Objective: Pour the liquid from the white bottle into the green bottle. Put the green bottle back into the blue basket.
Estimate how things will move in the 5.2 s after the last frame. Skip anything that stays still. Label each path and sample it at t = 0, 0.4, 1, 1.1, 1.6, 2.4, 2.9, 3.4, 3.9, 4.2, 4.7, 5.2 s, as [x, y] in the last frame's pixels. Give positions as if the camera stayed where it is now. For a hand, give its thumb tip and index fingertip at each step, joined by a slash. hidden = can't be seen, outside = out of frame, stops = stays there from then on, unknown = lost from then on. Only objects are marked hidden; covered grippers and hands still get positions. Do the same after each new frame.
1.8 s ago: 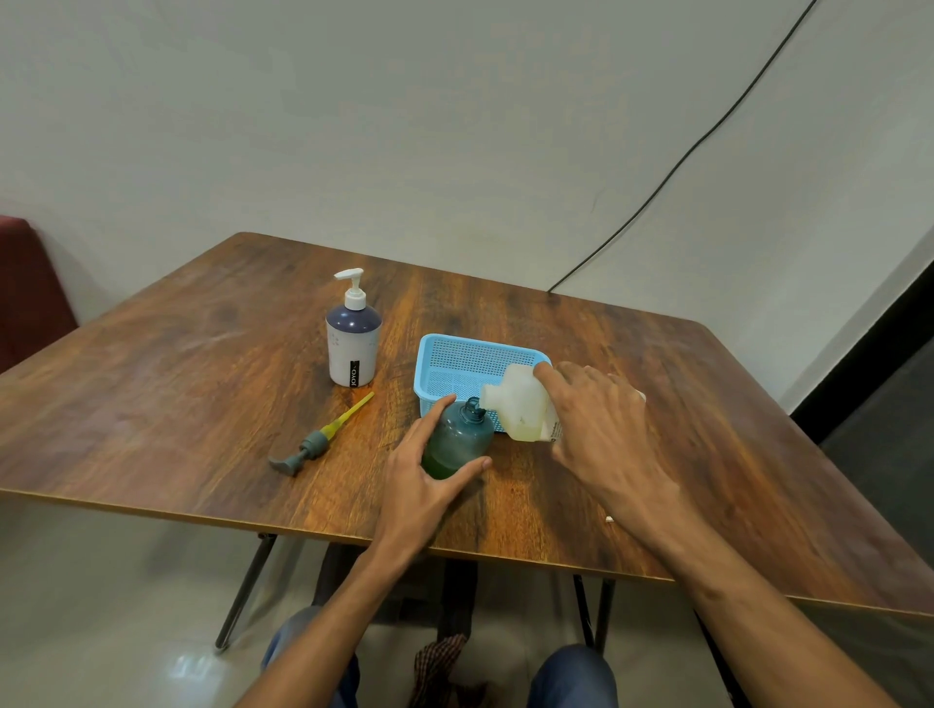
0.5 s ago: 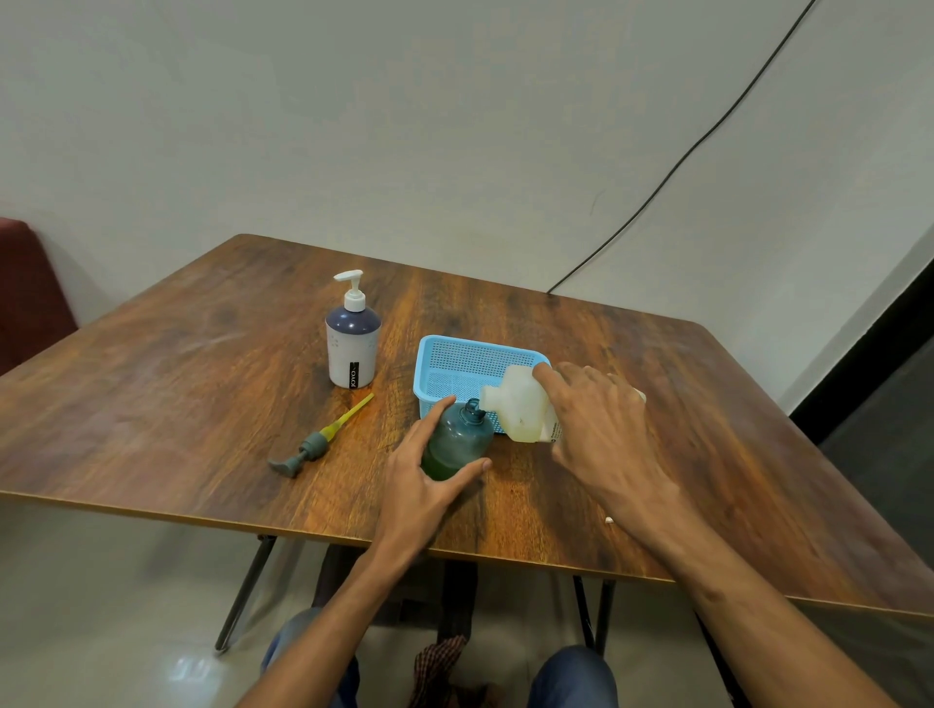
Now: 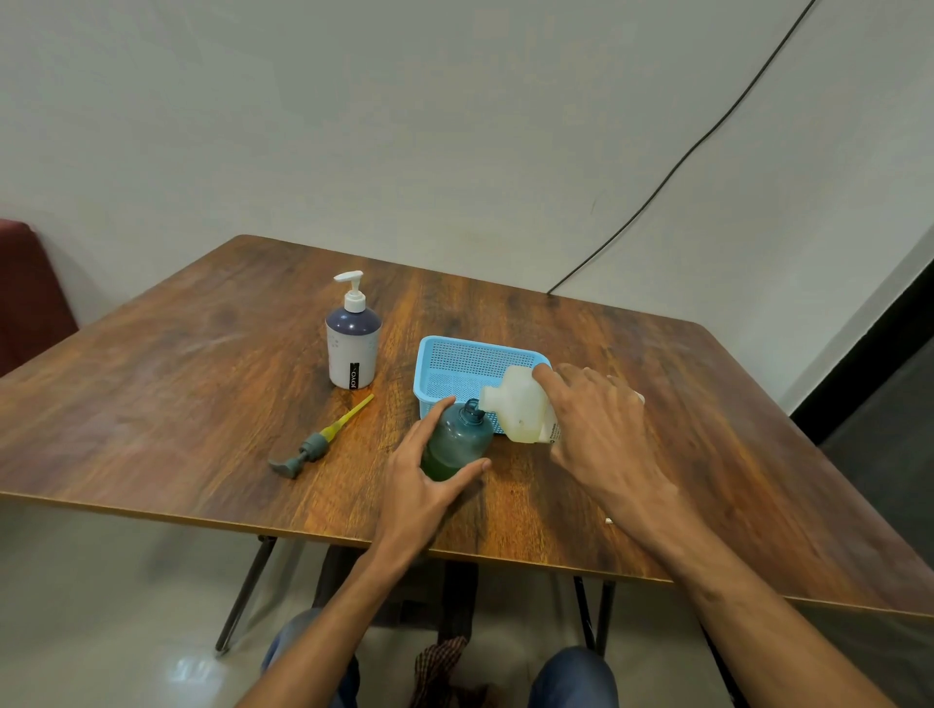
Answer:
white translucent refill bottle: [552, 407] [553, 407] [540, 419] [541, 421] [558, 435] [575, 450] stops
green pump with yellow tube: [315, 444] [315, 444] [315, 444] [315, 444] [315, 444] [315, 444] [315, 444] [315, 444] [318, 442] [322, 424] [369, 348] [415, 335]
left hand: [490, 464]/[452, 394] [491, 463]/[454, 394] [487, 461]/[449, 394] [486, 461]/[451, 395] [484, 460]/[450, 398] [493, 472]/[446, 397] [459, 490]/[409, 417] [354, 460]/[317, 410] [331, 453]/[322, 429] [339, 438]/[320, 414] [381, 354]/[367, 338] [440, 344]/[419, 325]
right hand: [554, 443]/[542, 377] [549, 435]/[538, 370] [540, 458]/[540, 386] [535, 451]/[540, 383] [526, 449]/[563, 400] [536, 465]/[592, 417] [524, 484]/[568, 460] [405, 470]/[475, 420] [413, 469]/[467, 420] stops

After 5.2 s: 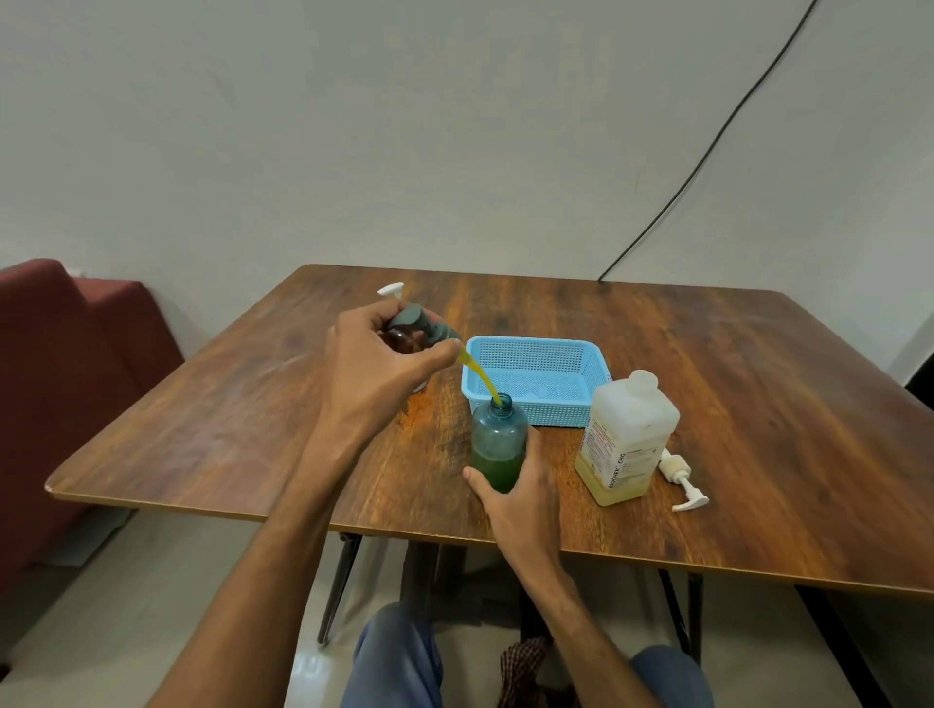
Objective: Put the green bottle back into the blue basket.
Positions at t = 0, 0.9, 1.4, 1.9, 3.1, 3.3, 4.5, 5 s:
green pump with yellow tube: [439, 336] [499, 383] stops
left hand: [463, 341]/[444, 326] [517, 398]/[498, 381] [494, 402]/[499, 377] [508, 402]/[493, 379] [513, 405]/[499, 380] [509, 404]/[505, 376] [503, 407]/[502, 374] [515, 402]/[497, 377]

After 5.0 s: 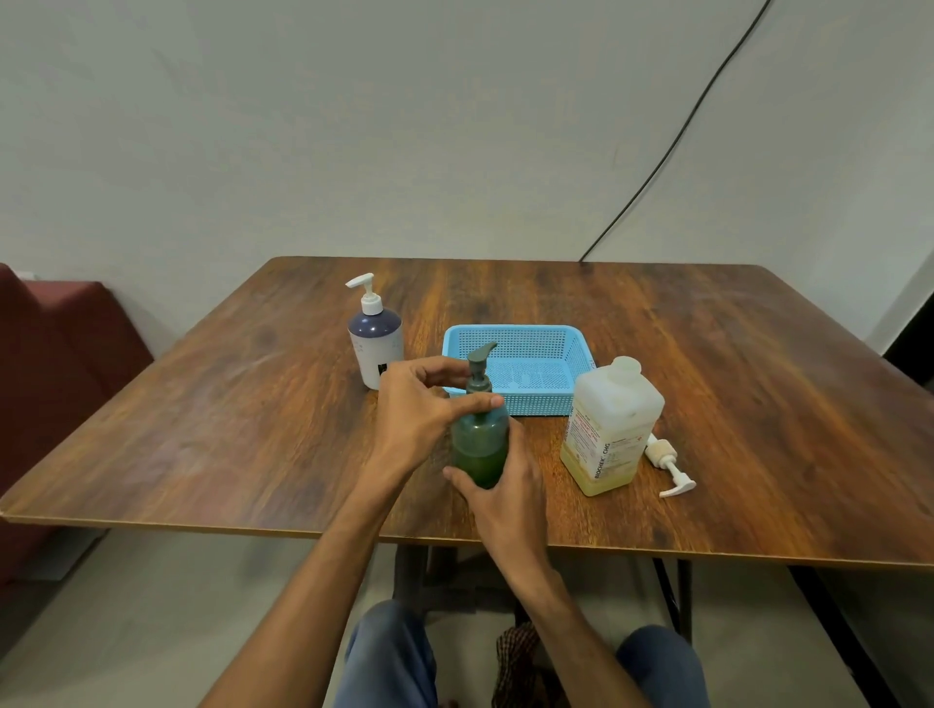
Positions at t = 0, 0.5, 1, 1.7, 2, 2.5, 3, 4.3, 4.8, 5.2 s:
left hand: [495, 395]/[476, 369] [493, 403]/[480, 375] [489, 393]/[474, 369] [496, 402]/[475, 372] [478, 402]/[477, 374] [489, 390]/[471, 375] [476, 390]/[470, 366] [480, 402]/[477, 369] [486, 404]/[477, 374] [496, 407]/[478, 372]

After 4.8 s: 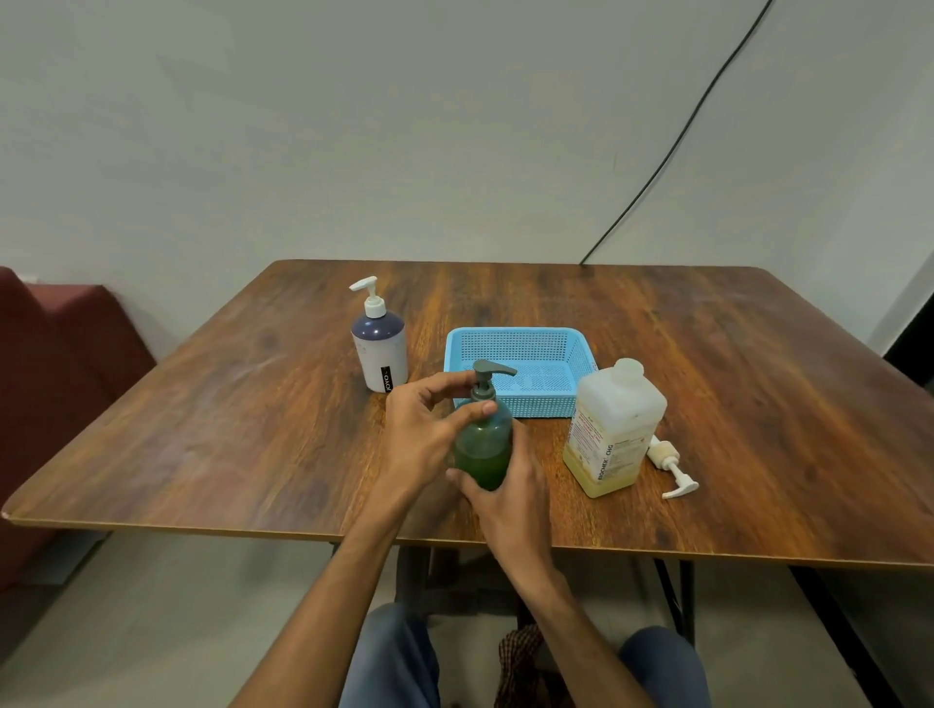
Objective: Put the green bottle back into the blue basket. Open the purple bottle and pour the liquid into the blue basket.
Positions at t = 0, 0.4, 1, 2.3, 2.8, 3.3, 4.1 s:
green bottle: [483, 442] [484, 442] [482, 442] [489, 337] [486, 350] stops
green pump with yellow tube: [483, 385] [484, 387] [483, 386] [491, 287] [488, 309] [484, 315] [482, 316]
left hand: [489, 405]/[480, 375] [499, 408]/[481, 373] [487, 409]/[479, 375] [505, 352]/[480, 318] [500, 368]/[481, 335] [496, 372]/[471, 323] [410, 353]/[348, 319]
right hand: [445, 470]/[497, 412] [450, 470]/[500, 409] [450, 467]/[499, 411] [458, 479]/[512, 413] [455, 480]/[502, 412] [454, 481]/[499, 412] [473, 469]/[497, 425]

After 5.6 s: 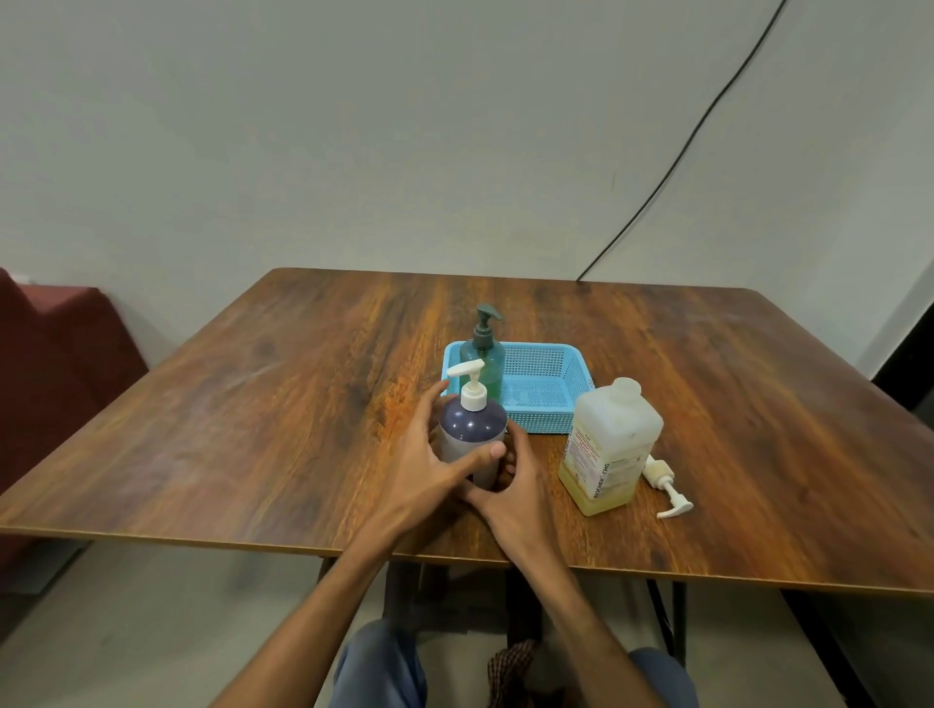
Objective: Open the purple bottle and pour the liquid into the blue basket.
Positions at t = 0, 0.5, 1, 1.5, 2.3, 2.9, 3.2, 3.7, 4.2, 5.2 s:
white pump with clear tube: [473, 391] [476, 394] [479, 393] [480, 391] [482, 388] [472, 356] [446, 308] [378, 320] [376, 430] [406, 449]
left hand: [500, 452]/[456, 379] [478, 401]/[484, 376] [481, 398]/[481, 369] [479, 395]/[483, 365] [491, 401]/[477, 375] [477, 364]/[469, 345] [465, 321]/[444, 293] [396, 330]/[370, 304] [390, 430]/[385, 418] [457, 465]/[424, 412]
right hand: [448, 477]/[493, 412] [450, 476]/[492, 416] [449, 474]/[494, 416] [449, 473]/[494, 414] [451, 477]/[494, 415] [450, 476]/[496, 413] [448, 478]/[494, 415] [448, 480]/[492, 418] [450, 480]/[491, 419] [459, 488]/[509, 427]

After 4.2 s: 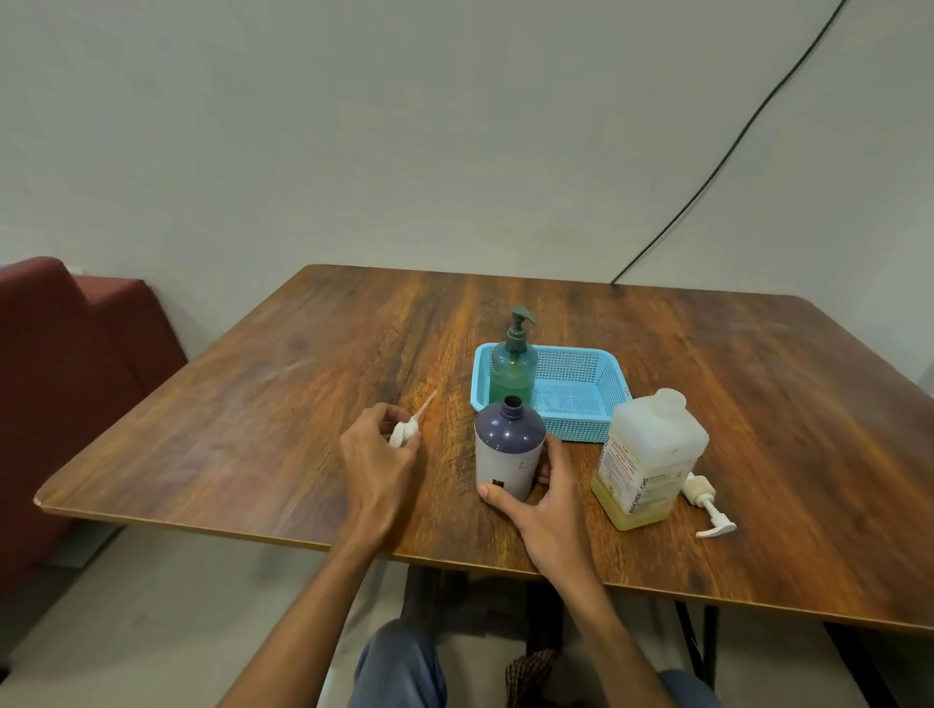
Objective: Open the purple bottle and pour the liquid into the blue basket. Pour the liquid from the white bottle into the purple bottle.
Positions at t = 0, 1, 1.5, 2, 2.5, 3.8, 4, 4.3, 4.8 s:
white translucent refill bottle: [648, 461] [648, 461] [648, 461] [650, 458] [634, 416] [614, 405] [617, 403] stops
purple bottle with white label: [508, 450] [507, 451] [510, 446] [519, 446] [518, 448] [523, 444] stops
white pump with clear tube: [406, 431] [434, 451] stops
left hand: [420, 431]/[416, 419] [487, 471]/[456, 415] [551, 471]/[488, 406] [560, 471]/[501, 405] [557, 472]/[495, 402] [560, 471]/[497, 394] stops
right hand: [480, 486]/[524, 426] [489, 495]/[542, 435] [631, 495]/[708, 469] [603, 473]/[672, 427] [598, 445]/[644, 388] [619, 448]/[617, 366] [626, 450]/[623, 369] [626, 443]/[621, 362] [625, 433]/[616, 349]

